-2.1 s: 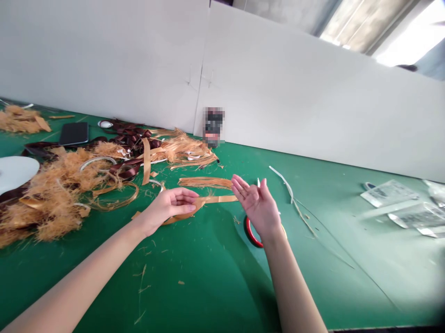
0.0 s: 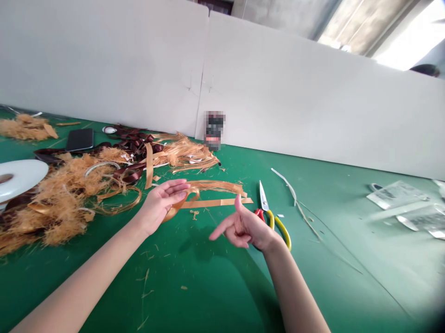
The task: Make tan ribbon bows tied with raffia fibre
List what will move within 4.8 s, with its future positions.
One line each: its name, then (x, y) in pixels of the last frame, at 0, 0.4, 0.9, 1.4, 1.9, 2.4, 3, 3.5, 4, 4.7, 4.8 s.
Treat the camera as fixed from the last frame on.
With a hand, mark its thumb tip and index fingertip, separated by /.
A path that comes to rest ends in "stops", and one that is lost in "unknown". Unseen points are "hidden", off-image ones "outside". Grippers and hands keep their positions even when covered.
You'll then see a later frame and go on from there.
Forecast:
tan ribbon with frayed end: (179, 203) (184, 217) (188, 216) (174, 204) (182, 205) (182, 199) (187, 197) (185, 208) (180, 212) (180, 217) (182, 219)
left hand: (187, 194)/(184, 182) (198, 211)/(197, 200) (199, 215)/(200, 205) (189, 196)/(188, 192) (190, 204)/(192, 198) (186, 200)/(186, 192) (178, 192)/(185, 192) (175, 199)/(189, 207) (171, 197)/(187, 202) (182, 199)/(191, 204) (187, 202)/(193, 204)
right hand: (235, 195)/(213, 238) (233, 201)/(228, 176) (253, 184)/(248, 209) (230, 196)/(222, 202) (266, 184)/(242, 179) (228, 198)/(235, 211) (240, 194)/(207, 240) (221, 207)/(222, 181) (263, 182)/(237, 194) (231, 197)/(235, 180) (234, 195)/(233, 194)

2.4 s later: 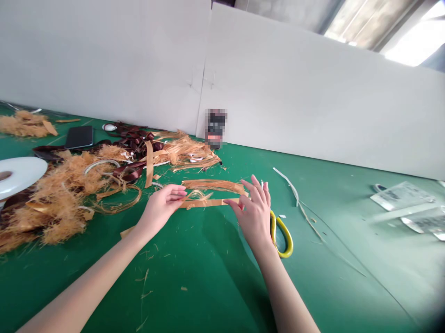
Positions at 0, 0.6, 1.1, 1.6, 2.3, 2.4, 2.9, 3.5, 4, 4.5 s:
tan ribbon with frayed end: (182, 199) (187, 196) (185, 208) (180, 212) (181, 217) (182, 219) (182, 206) (193, 180) (199, 180) (201, 184)
left hand: (186, 200)/(186, 192) (178, 191)/(185, 191) (175, 199)/(190, 207) (171, 197)/(187, 202) (182, 199)/(191, 204) (187, 202)/(193, 204) (190, 186)/(199, 187) (203, 173)/(209, 173) (205, 179)/(210, 180) (199, 174)/(207, 176)
right hand: (229, 198)/(236, 212) (241, 195)/(207, 242) (221, 208)/(223, 181) (266, 182)/(238, 194) (232, 197)/(237, 180) (235, 195)/(234, 194) (262, 173)/(238, 178) (239, 179)/(224, 134) (260, 156)/(224, 145) (238, 189)/(212, 171)

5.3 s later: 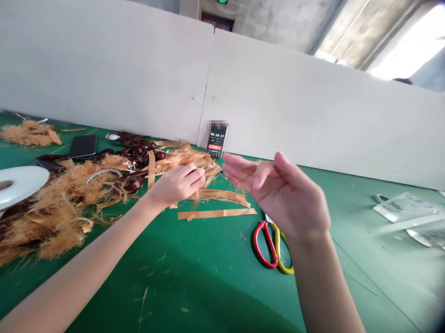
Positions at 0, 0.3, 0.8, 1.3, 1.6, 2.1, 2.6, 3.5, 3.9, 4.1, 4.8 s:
tan ribbon with frayed end: (195, 191) (195, 193) (205, 191) (199, 193) (195, 190) (209, 194) (205, 187) (177, 190) (167, 179) (168, 181) (170, 188)
left hand: (205, 178)/(204, 178) (202, 177)/(203, 179) (208, 181)/(208, 183) (206, 178)/(206, 181) (203, 176)/(204, 178) (214, 187)/(213, 190) (206, 176)/(214, 174) (199, 181)/(217, 172) (189, 165)/(198, 145) (190, 170)/(197, 159) (187, 182)/(189, 185)
right hand: (275, 155)/(259, 190) (243, 196)/(233, 178) (258, 170)/(255, 140) (307, 139)/(271, 186) (246, 173)/(245, 202) (249, 173)/(252, 176) (242, 185)/(243, 220) (273, 163)/(245, 181) (265, 190)/(270, 200) (293, 152)/(278, 164) (255, 208)/(266, 208)

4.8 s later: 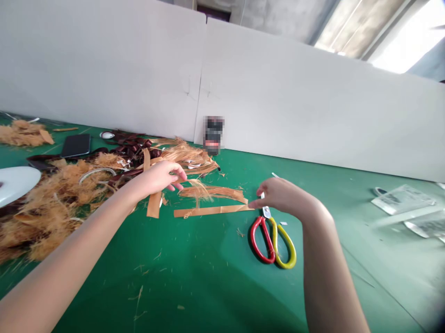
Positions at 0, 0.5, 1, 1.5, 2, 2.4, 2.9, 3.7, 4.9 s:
tan ribbon with frayed end: (163, 185) (160, 193) (173, 186) (182, 180) (190, 178) (206, 178) (193, 167) (187, 166) hidden
left hand: (181, 179)/(184, 182) (175, 190)/(178, 187) (190, 167)/(196, 170) (196, 175)/(199, 174) (200, 173)/(202, 175) (206, 175)/(208, 177) (183, 161)/(190, 162) (167, 173)/(186, 170) unknown
right hand: (251, 204)/(262, 204) (317, 133)/(281, 145) (235, 205)/(260, 207) (262, 143)/(252, 167) unknown

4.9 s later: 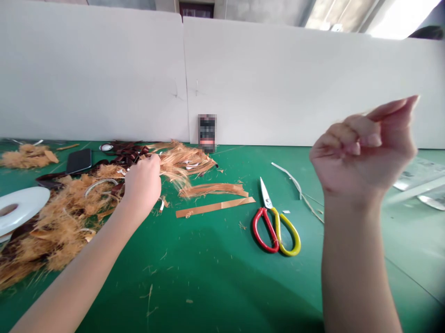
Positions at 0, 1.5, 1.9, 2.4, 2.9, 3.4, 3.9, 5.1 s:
tan ribbon with frayed end: hidden (176, 187) (176, 196) (183, 202) (192, 198) (193, 202) (192, 207) (189, 206)
right hand: (389, 93)/(394, 108) (210, 197)/(209, 201) (246, 151)/(250, 166) (228, 167)/(230, 164) (280, 121)/(238, 161) (258, 156)/(244, 148) (263, 137)/(242, 173) (243, 159)/(223, 217)

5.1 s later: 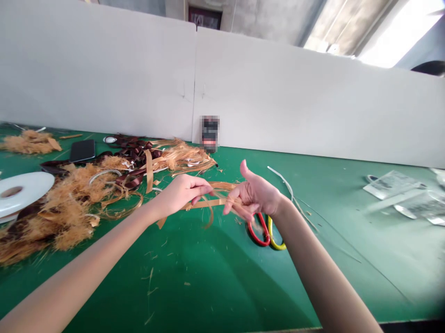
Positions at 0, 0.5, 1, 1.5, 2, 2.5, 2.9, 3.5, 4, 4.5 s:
tan ribbon with frayed end: (193, 196) (189, 196) (194, 204) (195, 205) (192, 193) (201, 191) (202, 181) (202, 182) (195, 177) (195, 179)
left hand: (213, 189)/(213, 198) (204, 188)/(203, 197) (203, 197)/(201, 207) (204, 198)/(199, 210) (201, 186)/(201, 194) (215, 183)/(212, 194) (215, 173)/(213, 183) (206, 176)/(210, 186) (190, 173)/(195, 181) unknown
right hand: (244, 158)/(224, 206) (245, 154)/(232, 190) (249, 158)/(237, 166) (232, 166)/(230, 189) (247, 155)/(221, 185) (225, 168)/(224, 167) (269, 129)/(233, 164) (243, 138)/(234, 184) (276, 162)/(265, 195) (217, 175)/(201, 171)

